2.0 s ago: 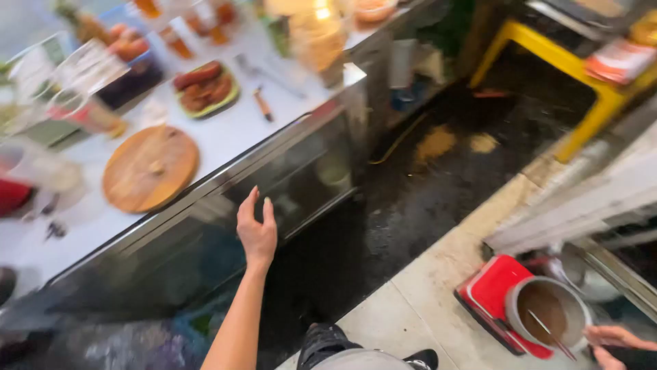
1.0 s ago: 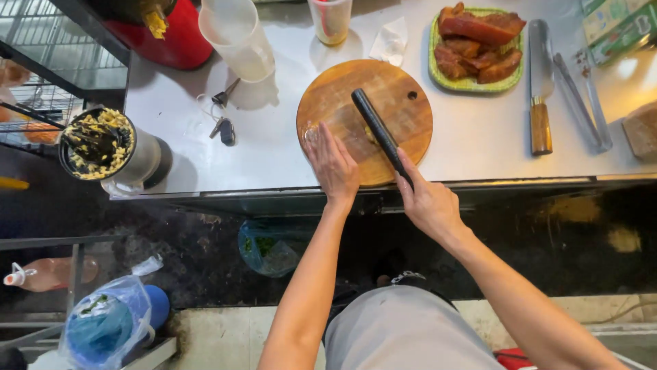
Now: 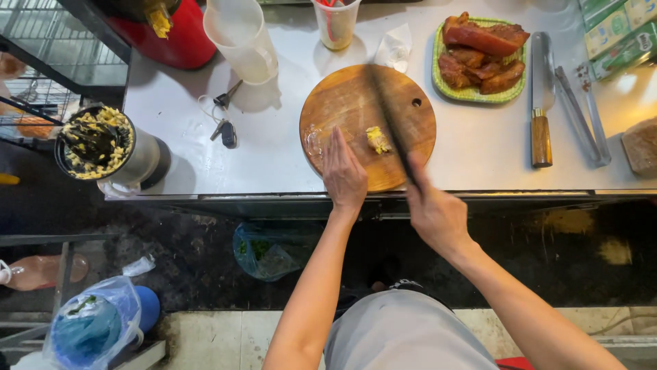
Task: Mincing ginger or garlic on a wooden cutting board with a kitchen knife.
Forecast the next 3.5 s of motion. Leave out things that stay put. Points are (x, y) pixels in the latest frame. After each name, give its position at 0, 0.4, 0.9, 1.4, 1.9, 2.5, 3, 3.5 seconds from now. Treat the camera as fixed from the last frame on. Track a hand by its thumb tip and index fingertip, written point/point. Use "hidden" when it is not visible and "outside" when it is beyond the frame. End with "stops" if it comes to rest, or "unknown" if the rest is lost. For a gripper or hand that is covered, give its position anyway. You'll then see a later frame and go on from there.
black cylindrical pestle: (396, 134) (389, 140) (392, 149) (398, 134) (390, 151) (383, 149) (376, 152) (385, 148)
left hand: (352, 151)/(339, 128) (370, 154)/(354, 134) (374, 157)/(371, 144) (373, 156)/(371, 145) (369, 159)/(368, 145) (364, 157)/(364, 149) (362, 160)/(362, 157) (370, 159)/(366, 153)
right hand: (410, 193)/(418, 159) (405, 187)/(412, 153) (408, 189)/(411, 158) (416, 177)/(422, 145) (410, 189)/(414, 157) (404, 191)/(404, 160) (396, 195)/(396, 165) (403, 189)/(403, 160)

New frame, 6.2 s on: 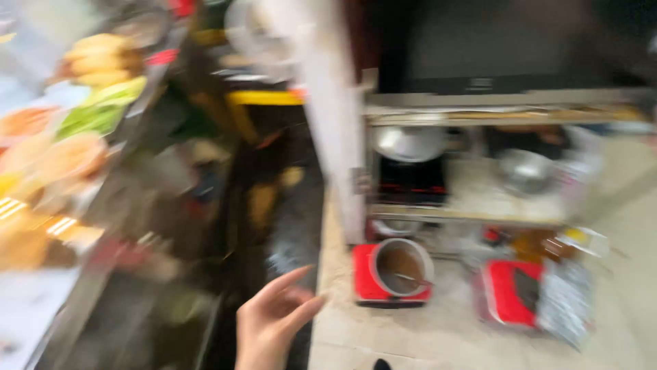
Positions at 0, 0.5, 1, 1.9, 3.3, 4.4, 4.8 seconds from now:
kitchen knife with wooden handle: (53, 278) (53, 278) (53, 278) outside outside outside outside
left hand: (318, 304)/(307, 272) (172, 355)/(192, 330) outside outside outside outside outside

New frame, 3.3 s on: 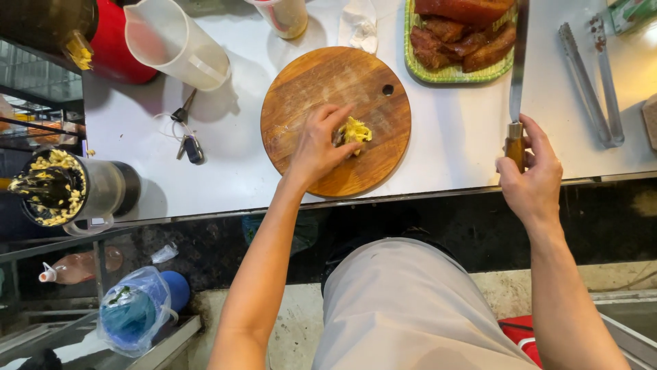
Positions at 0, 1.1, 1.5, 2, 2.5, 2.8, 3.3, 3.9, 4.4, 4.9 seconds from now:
piece of yellow ginger: (355, 132) (352, 133) (354, 124) (345, 136) (343, 126) stops
kitchen knife with wooden handle: (516, 92) (381, 142) (389, 141) (369, 149) (360, 153) (356, 148) (355, 148) (360, 156) (357, 156) (353, 142)
left hand: (359, 142)/(350, 104) (358, 155)/(354, 143) (360, 140)/(360, 140) (342, 146)/(339, 129) (345, 149)/(345, 145) (344, 150)/(343, 144) (343, 148)/(341, 144) (340, 148)/(339, 141) (341, 152)/(339, 142) (350, 154)/(341, 133)
right hand: (503, 158)/(518, 116) (397, 179)/(394, 150) (402, 177)/(399, 149) (381, 178)/(381, 155) (385, 188)/(380, 162) (385, 189)/(380, 167) (386, 186)/(379, 164) (385, 189)/(377, 164) (382, 188)/(374, 163) (377, 174)/(372, 152)

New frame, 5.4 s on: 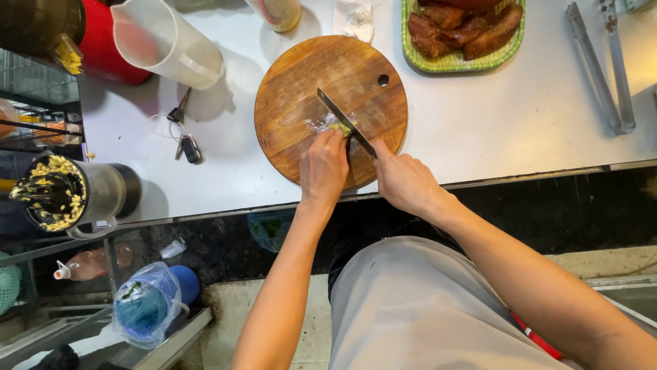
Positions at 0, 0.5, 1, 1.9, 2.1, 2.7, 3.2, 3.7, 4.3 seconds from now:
kitchen knife with wooden handle: (362, 142) (361, 143) (353, 139) (360, 152) (355, 146) (359, 154) (356, 152) (347, 141) (347, 141)
left hand: (343, 140)/(341, 132) (351, 148)/(345, 140) (352, 151)/(347, 145) (354, 161)/(345, 147) (353, 157)/(344, 147) (352, 161)/(342, 148) (352, 158)/(340, 144) (347, 154)/(340, 146) (353, 157)/(342, 149)
right hand: (376, 165)/(378, 152) (390, 183)/(378, 149) (383, 179)/(373, 148) (386, 187)/(377, 156) (385, 186)/(374, 154) (384, 184)/(371, 148) (382, 185)/(369, 147) (365, 167)/(360, 138) (373, 176)/(365, 150)

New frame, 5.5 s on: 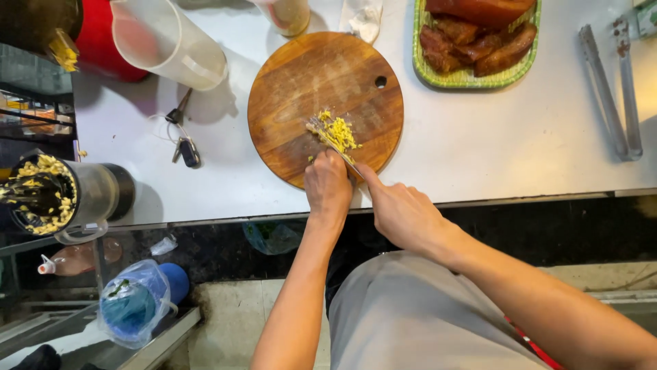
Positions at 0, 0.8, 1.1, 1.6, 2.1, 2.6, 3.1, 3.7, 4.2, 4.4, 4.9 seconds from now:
kitchen knife with wooden handle: (351, 165) (351, 168) (350, 164) (344, 146) (349, 155) (360, 148) (358, 150) (350, 160) (353, 163) (346, 153) (347, 157)
left hand: (341, 168)/(336, 164) (349, 171)/(337, 163) (343, 164)/(337, 162) (331, 154)/(328, 140) (330, 156)/(328, 148) (324, 124)/(315, 116) (330, 153)/(332, 145) (337, 156)/(337, 158) (338, 160)/(337, 157) stops
right hand: (383, 200)/(364, 157) (376, 198)/(356, 155) (374, 200)/(355, 156) (360, 174)/(355, 149) (372, 184)/(363, 154) (375, 173)/(374, 154) (373, 180)/(368, 153) (378, 195)/(366, 161) (379, 194)/(367, 160) (376, 191)/(362, 160) (375, 189)/(364, 160)

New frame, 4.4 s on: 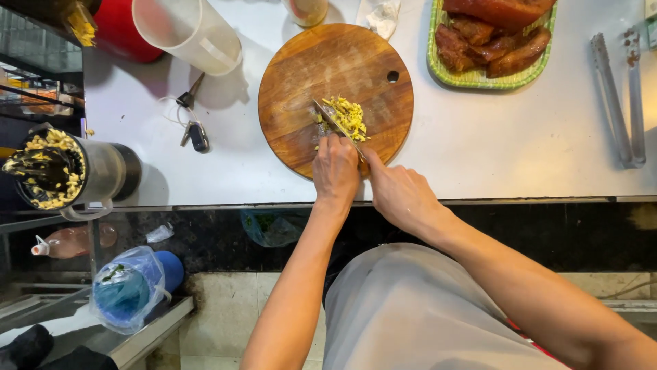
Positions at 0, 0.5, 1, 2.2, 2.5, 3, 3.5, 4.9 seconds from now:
kitchen knife with wooden handle: (354, 145) (355, 148) (351, 147) (358, 156) (360, 158) (357, 158) (359, 160) (369, 147)
left hand: (347, 151)/(345, 150) (347, 154)/(345, 151) (352, 161)/(345, 153) (340, 156)/(341, 154) (341, 156)/(341, 152) (338, 152)/(339, 147) (340, 155)/(339, 152) (303, 110)/(301, 107)
right hand: (382, 184)/(370, 153) (382, 183)/(372, 153) (381, 186)/(371, 158) (388, 200)/(376, 159) (388, 195)/(374, 158) (388, 196)/(376, 156) (388, 203)/(373, 162) (380, 175)/(375, 149)

